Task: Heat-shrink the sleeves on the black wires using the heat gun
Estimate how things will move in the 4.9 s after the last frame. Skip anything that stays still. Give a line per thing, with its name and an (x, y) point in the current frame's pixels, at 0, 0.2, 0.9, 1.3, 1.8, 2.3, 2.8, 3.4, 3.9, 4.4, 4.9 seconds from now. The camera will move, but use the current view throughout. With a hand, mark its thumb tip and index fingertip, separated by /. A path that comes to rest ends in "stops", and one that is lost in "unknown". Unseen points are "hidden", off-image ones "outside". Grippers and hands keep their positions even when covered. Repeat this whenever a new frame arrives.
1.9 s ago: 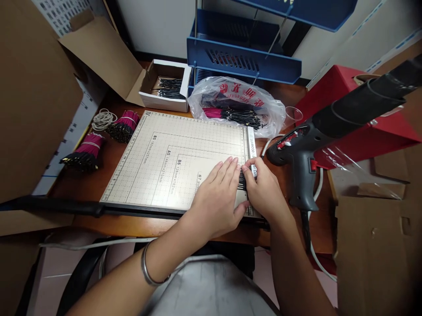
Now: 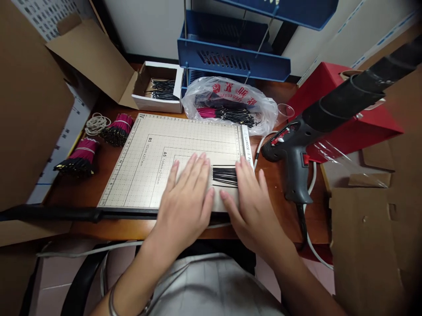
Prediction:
bunch of short black wires: (226, 176) (222, 175) (239, 168) (239, 168) (220, 175) stops
left hand: (215, 191)/(213, 161) (199, 190)/(200, 162) (236, 162)/(237, 164) (235, 159)/(239, 166) (217, 178)/(221, 163) (218, 185)/(221, 165) (218, 184)/(221, 164) (228, 190)/(223, 167) (230, 196)/(221, 170) (223, 192)/(211, 166) (226, 201)/(213, 171)
right hand: (224, 194)/(235, 161) (206, 191)/(227, 162) (203, 191)/(223, 162) (203, 190)/(224, 162) (208, 191)/(225, 163) (212, 190)/(226, 163) (215, 192)/(227, 164) (218, 193)/(226, 165) (217, 195)/(226, 166) (213, 194)/(227, 165) (208, 195)/(228, 165)

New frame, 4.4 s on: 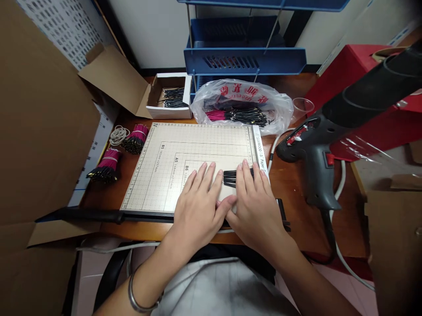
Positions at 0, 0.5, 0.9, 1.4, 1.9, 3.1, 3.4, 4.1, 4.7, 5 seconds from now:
bunch of short black wires: (230, 178) (230, 178) (231, 178) (235, 179) (246, 180) (250, 181) stops
left hand: (234, 196)/(221, 170) (238, 206)/(224, 174) (236, 206)/(226, 177) (251, 210)/(234, 174) (251, 211)/(234, 174) (262, 225)/(245, 176) (262, 225)/(246, 175) unknown
right hand: (224, 198)/(238, 168) (220, 199)/(239, 167) (219, 200)/(238, 167) (227, 203)/(237, 166) (261, 167)/(258, 166) (256, 169)/(254, 171) (256, 170)/(254, 173) (258, 166)/(259, 152) (253, 168)/(257, 174) (257, 166)/(256, 154)

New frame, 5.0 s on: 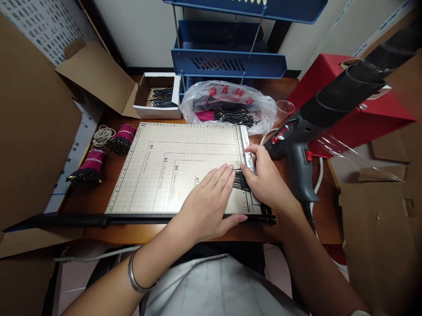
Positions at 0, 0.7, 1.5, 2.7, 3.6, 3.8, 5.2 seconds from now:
right hand: (244, 164)/(244, 153) (242, 170)/(240, 156) (241, 169)/(239, 156) (242, 171)/(240, 156) (243, 168)/(243, 170) (245, 169)/(244, 171) (246, 187)/(250, 161)

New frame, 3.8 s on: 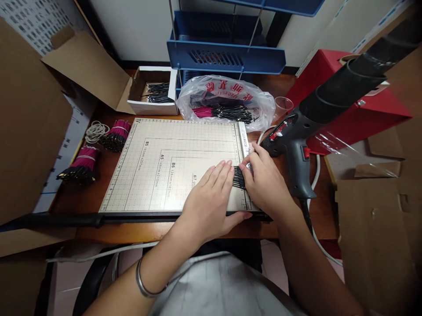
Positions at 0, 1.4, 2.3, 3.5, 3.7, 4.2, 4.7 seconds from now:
right hand: (243, 166)/(242, 169) (244, 184)/(248, 158) (249, 186)/(247, 160) (247, 178)/(246, 161) (244, 176)/(247, 160) (246, 175)/(248, 155) (246, 174)/(247, 154)

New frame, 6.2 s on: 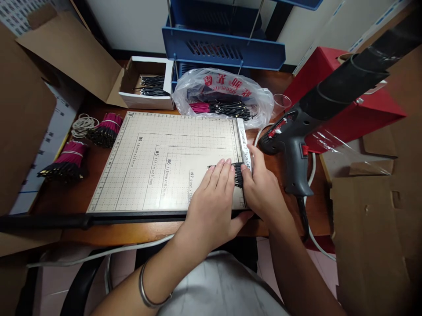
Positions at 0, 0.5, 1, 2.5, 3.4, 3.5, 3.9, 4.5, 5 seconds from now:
bunch of short black wires: (237, 174) (239, 175) (238, 174) (237, 174) (229, 173) (228, 172) (228, 172) (237, 173) (241, 173)
left hand: (251, 212)/(235, 169) (252, 212)/(235, 169) (250, 210)/(235, 169) (243, 205)/(235, 169) (239, 207)/(244, 182) (240, 209)/(245, 185) (241, 209)/(248, 184) (235, 177)/(229, 185) (235, 178)/(229, 185)
right hand: (242, 164)/(245, 146) (250, 164)/(251, 144) (246, 187)/(247, 158) (243, 181)/(247, 160) (246, 191)/(249, 161) stops

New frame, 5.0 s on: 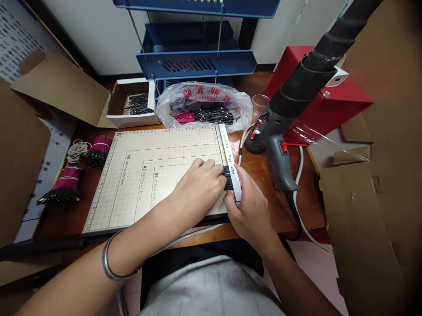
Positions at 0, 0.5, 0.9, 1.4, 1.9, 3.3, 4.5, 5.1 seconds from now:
bunch of short black wires: (227, 177) (217, 178) (218, 178) (213, 179) stops
left hand: (221, 183)/(216, 190) (212, 190)/(208, 198) (215, 190)/(212, 195) (223, 200)/(225, 203) (218, 204)/(223, 207) (218, 217)/(217, 192) (199, 211)/(197, 191) (215, 206)/(205, 179)
right hand: (231, 193)/(233, 164) (231, 190)/(233, 164) (234, 192)/(232, 171) (230, 201)/(228, 202) (228, 205)/(228, 209) (229, 186)/(230, 167) (229, 186)/(232, 165) (231, 185)/(233, 166)

